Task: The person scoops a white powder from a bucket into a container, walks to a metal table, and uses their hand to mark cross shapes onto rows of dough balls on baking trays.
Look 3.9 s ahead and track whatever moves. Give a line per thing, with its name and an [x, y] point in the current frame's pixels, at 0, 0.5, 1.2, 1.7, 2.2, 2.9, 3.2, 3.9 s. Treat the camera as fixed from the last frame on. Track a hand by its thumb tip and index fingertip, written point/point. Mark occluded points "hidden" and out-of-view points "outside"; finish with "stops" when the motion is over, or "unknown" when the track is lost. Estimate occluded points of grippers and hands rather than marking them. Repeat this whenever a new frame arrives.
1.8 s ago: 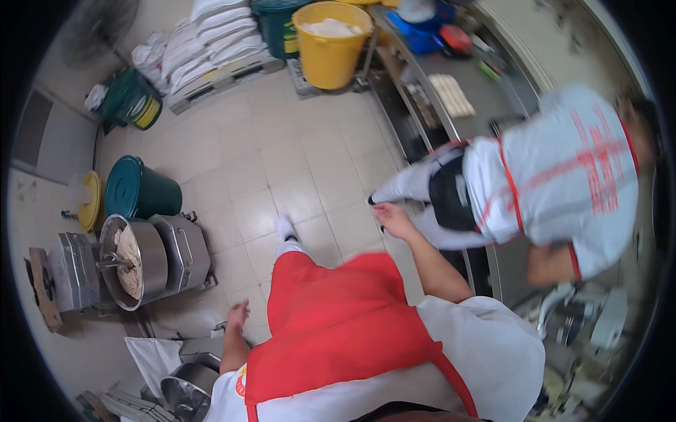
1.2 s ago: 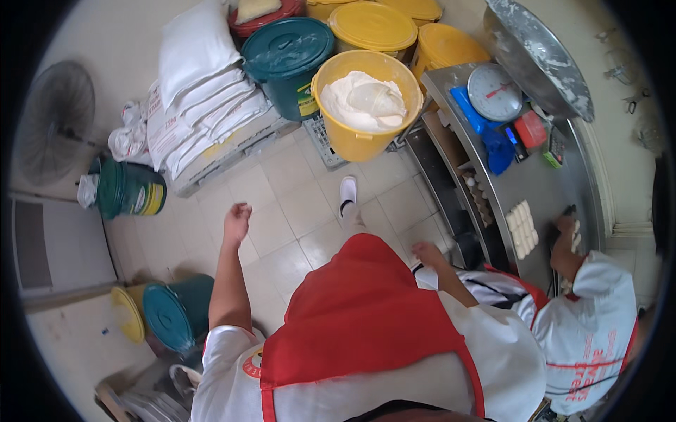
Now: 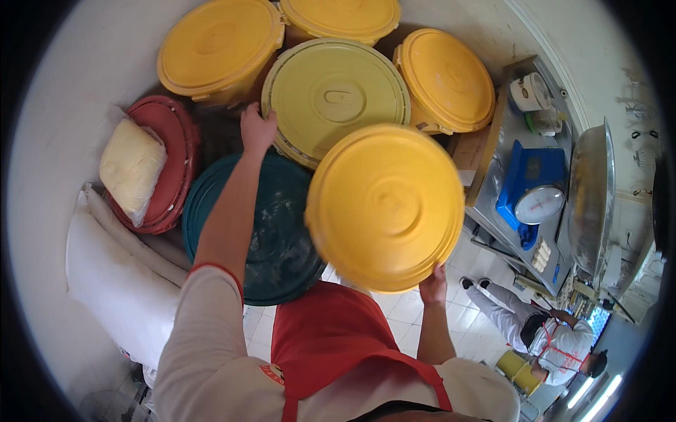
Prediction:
bright yellow bucket lid: [387, 207] [408, 249] [400, 248] [400, 248] [400, 248] [400, 248] [400, 248] hidden
olive-yellow bucket lid: [336, 102] [338, 102] [230, 51] [237, 45] [237, 45] [237, 45] [237, 45] hidden
translucent white plastic scoop: hidden hidden [328, 123] [331, 125] [335, 117] [376, 143] [477, 324] [497, 356]
left hand: [272, 110]/[260, 109] [278, 91]/[266, 94] [190, 71]/[186, 73] [270, 167]/[255, 146] [268, 168]/[254, 147] [254, 166]/[242, 147] [370, 294]/[366, 289] [494, 355]/[487, 354]
right hand: [436, 259]/[436, 248] [440, 295]/[438, 292] [358, 146]/[362, 136] [338, 118]/[358, 119] [357, 121]/[357, 130] [390, 186]/[372, 184] [462, 346]/[456, 338] [465, 388]/[467, 386]

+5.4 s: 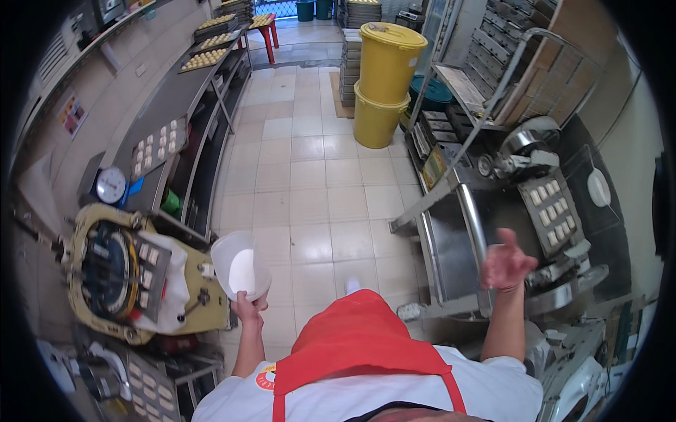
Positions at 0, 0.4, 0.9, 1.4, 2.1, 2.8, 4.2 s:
translucent white plastic scoop: [241, 267] [241, 150] [258, 77] [235, 61] [203, 73] [189, 85] [203, 92]
left hand: [244, 293]/[246, 286] [240, 168]/[241, 167] [249, 84]/[248, 87] [228, 64]/[226, 69] [202, 72]/[200, 78] [196, 78]/[195, 82] [208, 82]/[207, 87]
right hand: [462, 273]/[458, 241] [366, 143]/[366, 141] [257, 75]/[250, 71] [232, 57]/[231, 59] [203, 55]/[207, 54] [193, 57]/[196, 56] [179, 60]/[181, 60]

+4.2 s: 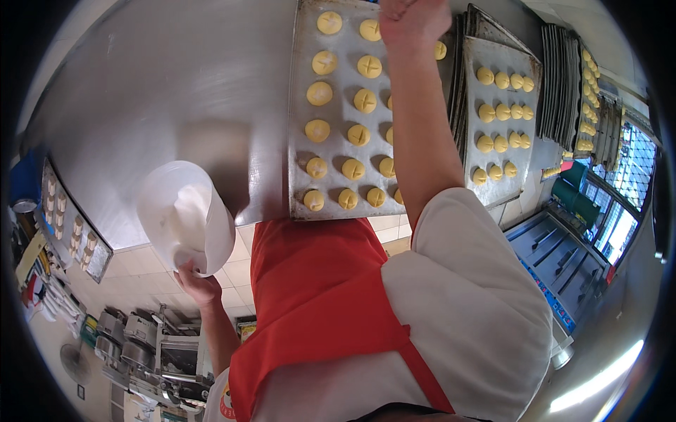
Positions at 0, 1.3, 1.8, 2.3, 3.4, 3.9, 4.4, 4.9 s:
translucent white plastic scoop: [187, 218] [181, 198] [181, 201] [185, 200] [172, 196] [173, 215] [173, 208] [173, 205]
left hand: [188, 264]/[183, 252] [174, 247]/[176, 235] [173, 247]/[175, 233] [173, 246]/[175, 226] [171, 249]/[171, 236] [174, 259]/[172, 245] [171, 253]/[169, 242] [170, 252]/[168, 240]
right hand: outside [413, 100]/[405, 111] [407, 161]/[401, 184] [418, 179]/[409, 201] [423, 78]/[420, 86] [464, 35]/[456, 42] [476, 19]/[476, 31] [470, 56]/[465, 72]

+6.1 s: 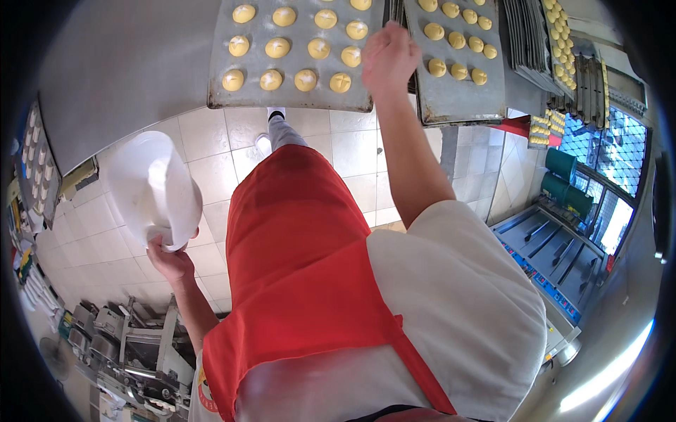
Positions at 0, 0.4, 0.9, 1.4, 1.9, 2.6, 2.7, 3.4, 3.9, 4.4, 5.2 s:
translucent white plastic scoop: [154, 191] [242, 163] [368, 135] [409, 132] [354, 176] [322, 194] [321, 194] [324, 189] [323, 190] [318, 200] [323, 190]
left hand: [157, 235]/[158, 222] [214, 209]/[201, 197] [343, 174]/[328, 154] [383, 178]/[376, 162] [354, 224]/[336, 216] [339, 234]/[325, 227] [339, 234]/[325, 226] [343, 229]/[329, 223] [340, 229]/[330, 223] [330, 241]/[323, 235] [334, 231]/[325, 225]
right hand: [388, 27]/[388, 47] [314, 129]/[304, 115] [388, 180]/[362, 177] [494, 41]/[503, 66] outside/[492, 22] outside outside outside [469, 5]/[477, 20] [486, 34]/[488, 49] [504, 11]/[505, 22]

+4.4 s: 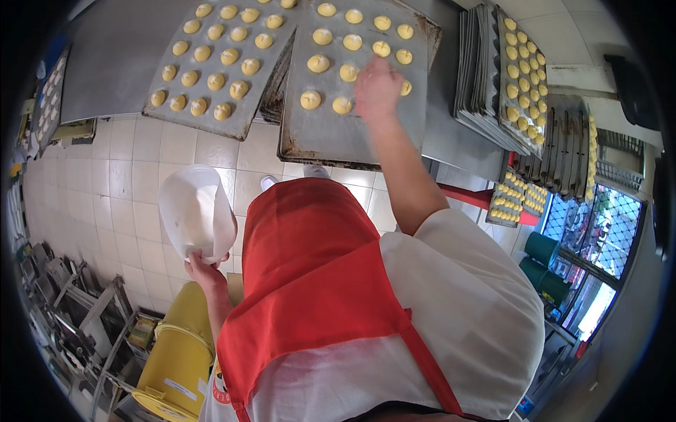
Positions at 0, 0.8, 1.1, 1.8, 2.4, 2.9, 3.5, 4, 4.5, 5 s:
translucent white plastic scoop: [198, 213] [202, 205] [205, 203] [213, 207] [221, 214] [293, 207] [447, 181] [452, 163] [426, 141] [422, 138]
left hand: [196, 250]/[196, 245] [197, 241]/[197, 236] [204, 240]/[204, 234] [213, 241]/[213, 236] [222, 250]/[221, 242] [267, 246]/[265, 229] [420, 192]/[416, 177] [436, 190]/[426, 176] [410, 168]/[386, 154] [413, 160]/[385, 150]
right hand: [374, 57]/[374, 73] [414, 33]/[413, 44] [401, 13]/[400, 22] [426, 4]/[423, 11] [432, 44]/[433, 58] [339, 229]/[325, 214] [444, 193]/[435, 191] [538, 88]/[538, 103] [532, 66]/[533, 79] [539, 42]/[540, 53]

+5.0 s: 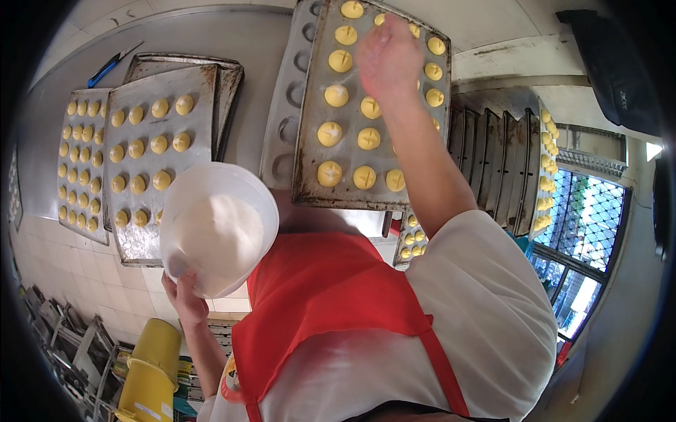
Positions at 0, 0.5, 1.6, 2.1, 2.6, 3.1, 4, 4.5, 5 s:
translucent white plastic scoop: [219, 229] [196, 216] [192, 198] [197, 210] [204, 220] [210, 211] [205, 212] [191, 206] [192, 197]
left hand: [186, 271]/[175, 256] [164, 259]/[154, 239] [160, 240]/[151, 220] [170, 255]/[158, 235] [176, 267]/[165, 247] [178, 259]/[170, 240] [179, 261]/[170, 241] [172, 256]/[164, 236] [170, 246]/[164, 226]
right hand: [385, 20]/[385, 42] outside [422, 1]/[418, 12] [413, 31]/[416, 50] [419, 71]/[422, 96] [397, 129]/[396, 153] [451, 105]/[448, 126] [453, 55]/[451, 74] [437, 26]/[434, 33]

